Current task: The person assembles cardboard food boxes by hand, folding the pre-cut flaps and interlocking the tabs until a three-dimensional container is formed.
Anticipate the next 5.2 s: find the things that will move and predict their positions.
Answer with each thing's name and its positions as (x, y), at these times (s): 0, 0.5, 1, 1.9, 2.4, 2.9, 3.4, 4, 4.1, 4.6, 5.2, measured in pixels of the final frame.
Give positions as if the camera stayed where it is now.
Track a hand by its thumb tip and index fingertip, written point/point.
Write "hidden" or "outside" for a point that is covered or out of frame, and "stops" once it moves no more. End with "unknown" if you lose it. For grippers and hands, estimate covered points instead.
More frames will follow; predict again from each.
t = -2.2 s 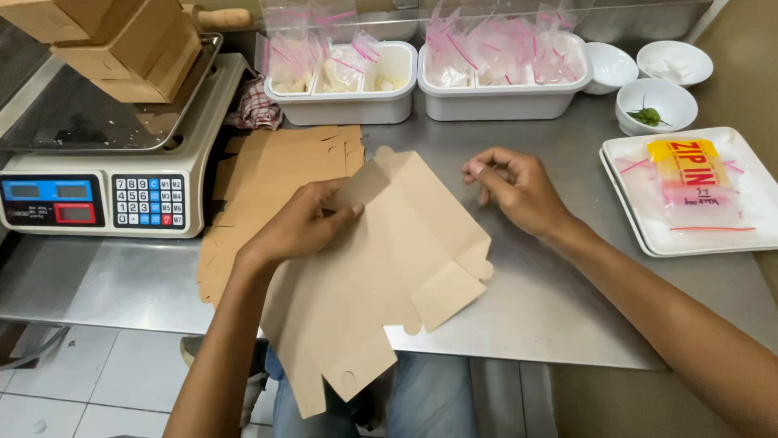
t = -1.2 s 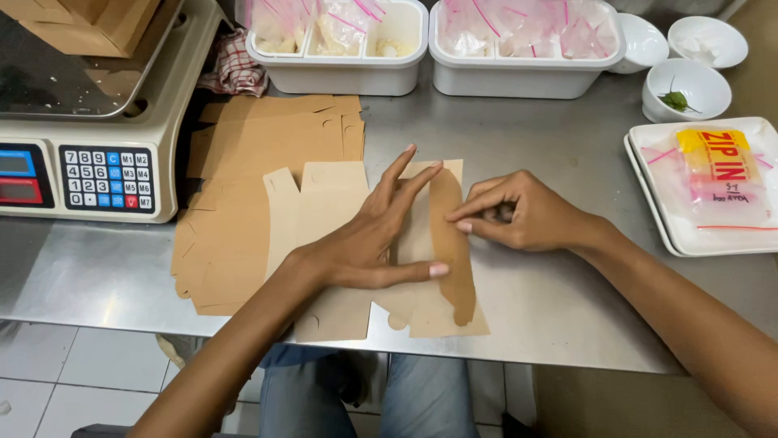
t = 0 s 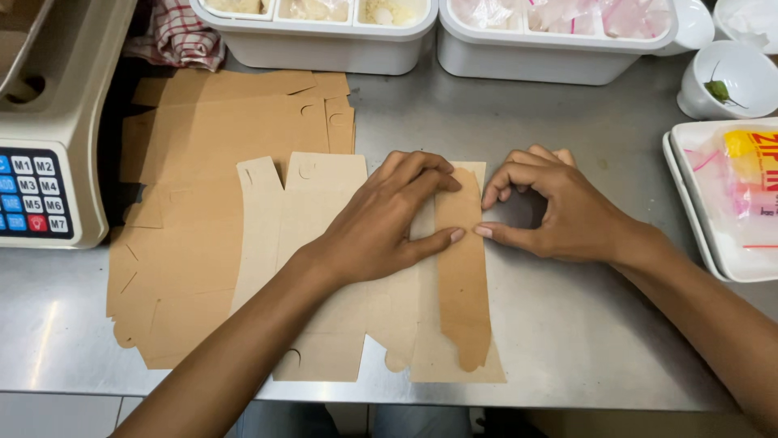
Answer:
left hand: (450, 235)/(454, 193) (463, 236)/(457, 189) (463, 237)/(457, 189) (462, 236)/(458, 180) (464, 237)/(458, 179) (464, 237)/(461, 178) (465, 235)/(464, 178) (464, 237)/(462, 183) (464, 235)/(465, 182) (466, 235)/(461, 175) (465, 236)/(460, 177)
right hand: (482, 232)/(484, 210) (480, 285)/(465, 152) (480, 329)/(451, 170) (483, 262)/(472, 143) (478, 205)/(485, 142) (478, 258)/(471, 146) (481, 313)/(460, 165) (483, 307)/(451, 169) (484, 305)/(452, 169) (485, 198)/(489, 203) (477, 269)/(483, 276)

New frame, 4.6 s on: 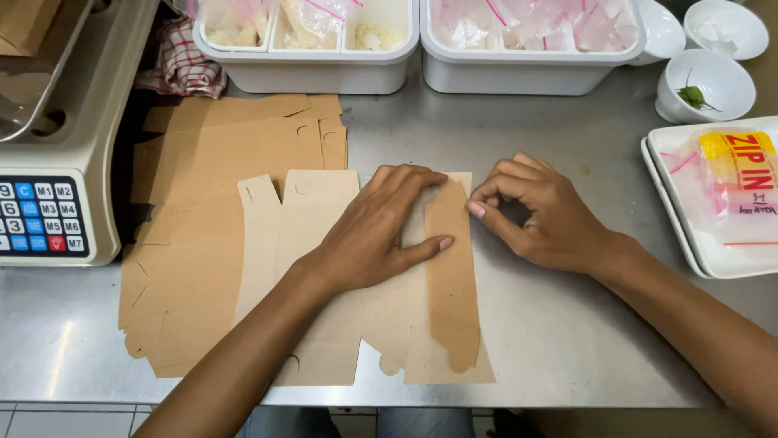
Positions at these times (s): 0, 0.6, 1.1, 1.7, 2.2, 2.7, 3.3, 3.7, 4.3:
left hand: (452, 241)/(446, 185) (451, 242)/(446, 186) (452, 243)/(447, 185) (453, 242)/(447, 185) (450, 242)/(447, 186) (452, 241)/(446, 186) (453, 242)/(447, 186) (404, 221)/(448, 183) (473, 259)/(448, 167)
right hand: (470, 206)/(475, 210) (464, 273)/(471, 280) (465, 311)/(478, 319) (467, 209)/(469, 217) (462, 252)/(473, 264) (462, 323)/(496, 326) (462, 273)/(473, 279) (473, 212)/(471, 222) (481, 209)/(479, 189)

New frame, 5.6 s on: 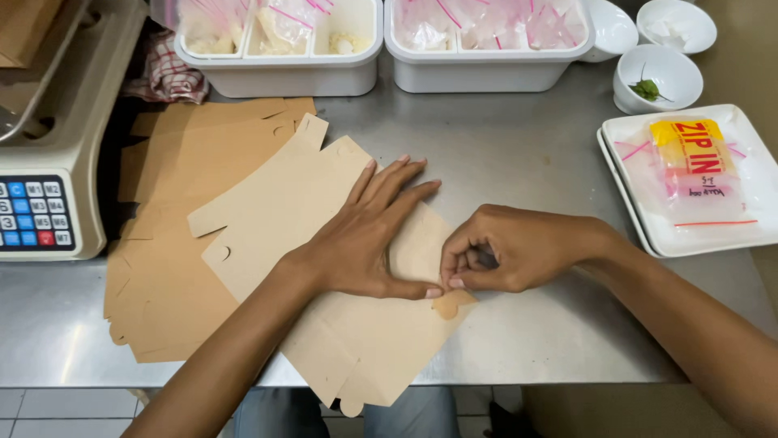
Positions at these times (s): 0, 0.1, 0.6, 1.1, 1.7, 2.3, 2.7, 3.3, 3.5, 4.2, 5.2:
left hand: (441, 301)/(440, 188) (439, 298)/(440, 185) (436, 301)/(438, 187) (437, 301)/(439, 188) (437, 302)/(439, 189) (437, 303)/(439, 190) (437, 302)/(439, 189) (437, 300)/(439, 189) (437, 303)/(440, 190) (437, 302)/(439, 189) (395, 361)/(388, 266)
right hand: (450, 288)/(460, 299) (448, 282)/(451, 293) (458, 292)/(465, 307) (469, 288)/(472, 306) (445, 281)/(448, 296) (485, 297)/(481, 314) (459, 282)/(461, 299) (461, 295)/(447, 299) (472, 303)/(455, 292) (443, 287)/(448, 283) (457, 267)/(454, 273)

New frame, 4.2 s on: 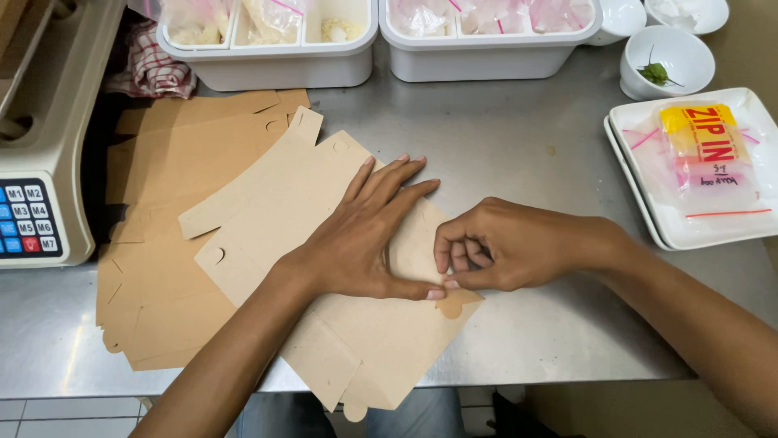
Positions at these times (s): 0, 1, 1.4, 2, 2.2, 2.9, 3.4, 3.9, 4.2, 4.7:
die-cut cardboard box blank: (331, 262) (346, 263) (316, 285) (325, 320) (323, 261) (333, 238) (343, 269) (347, 276) (342, 284) (350, 287)
left hand: (439, 303)/(439, 185) (397, 367)/(388, 268) (329, 387)/(347, 373) (286, 244)/(248, 264) (302, 179)/(304, 170) (251, 214)/(236, 195) (390, 255)/(358, 188) (427, 289)/(421, 214) (430, 300)/(427, 211) (445, 360)/(435, 249)
right hand: (445, 287)/(451, 282) (460, 265)/(456, 272) (475, 252)/(448, 263) (463, 289)/(426, 290) (442, 208)/(436, 220) (460, 174)/(455, 157) (461, 181)/(464, 196) (454, 180)/(448, 203) (434, 234)/(426, 223) (441, 202)/(440, 196)

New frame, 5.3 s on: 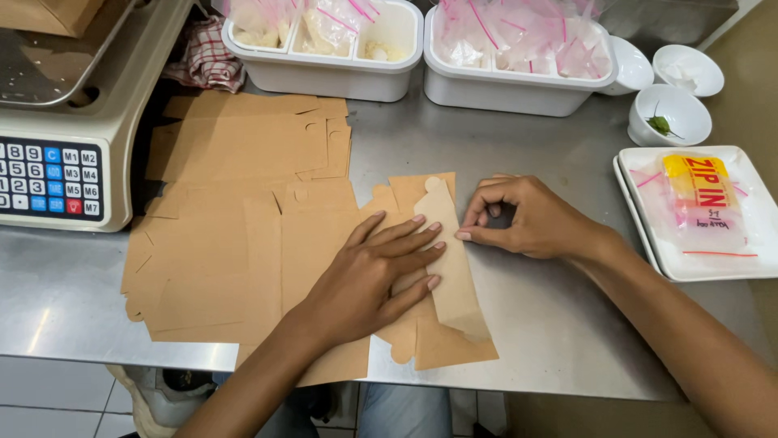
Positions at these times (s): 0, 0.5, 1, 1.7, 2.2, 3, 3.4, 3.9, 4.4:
right hand: (463, 236)/(466, 231) (472, 280)/(483, 277) (477, 312)/(492, 306) (468, 290)/(485, 289) (459, 224)/(462, 219) (465, 241)/(470, 243) (472, 290)/(483, 289) (475, 300)/(485, 301) (467, 224)/(469, 225)

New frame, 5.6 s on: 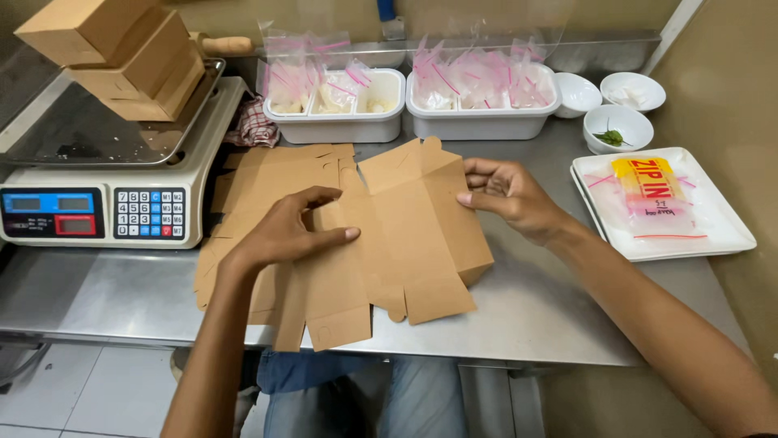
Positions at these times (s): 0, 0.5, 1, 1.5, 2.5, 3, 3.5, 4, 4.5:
die-cut cardboard box blank: (377, 243) (344, 211) (333, 260) stops
left hand: (352, 241)/(337, 197) (299, 221)/(318, 207) (389, 301)/(393, 264) (407, 267)/(405, 251) (405, 263)/(407, 251) stops
right hand: (453, 196)/(438, 177) (472, 196)/(459, 185) (430, 280)/(426, 261) (441, 270)/(447, 264) (421, 279)/(430, 278) (423, 278)/(430, 277) (439, 278)/(450, 277) (439, 279)/(451, 276) (413, 277)/(421, 277)

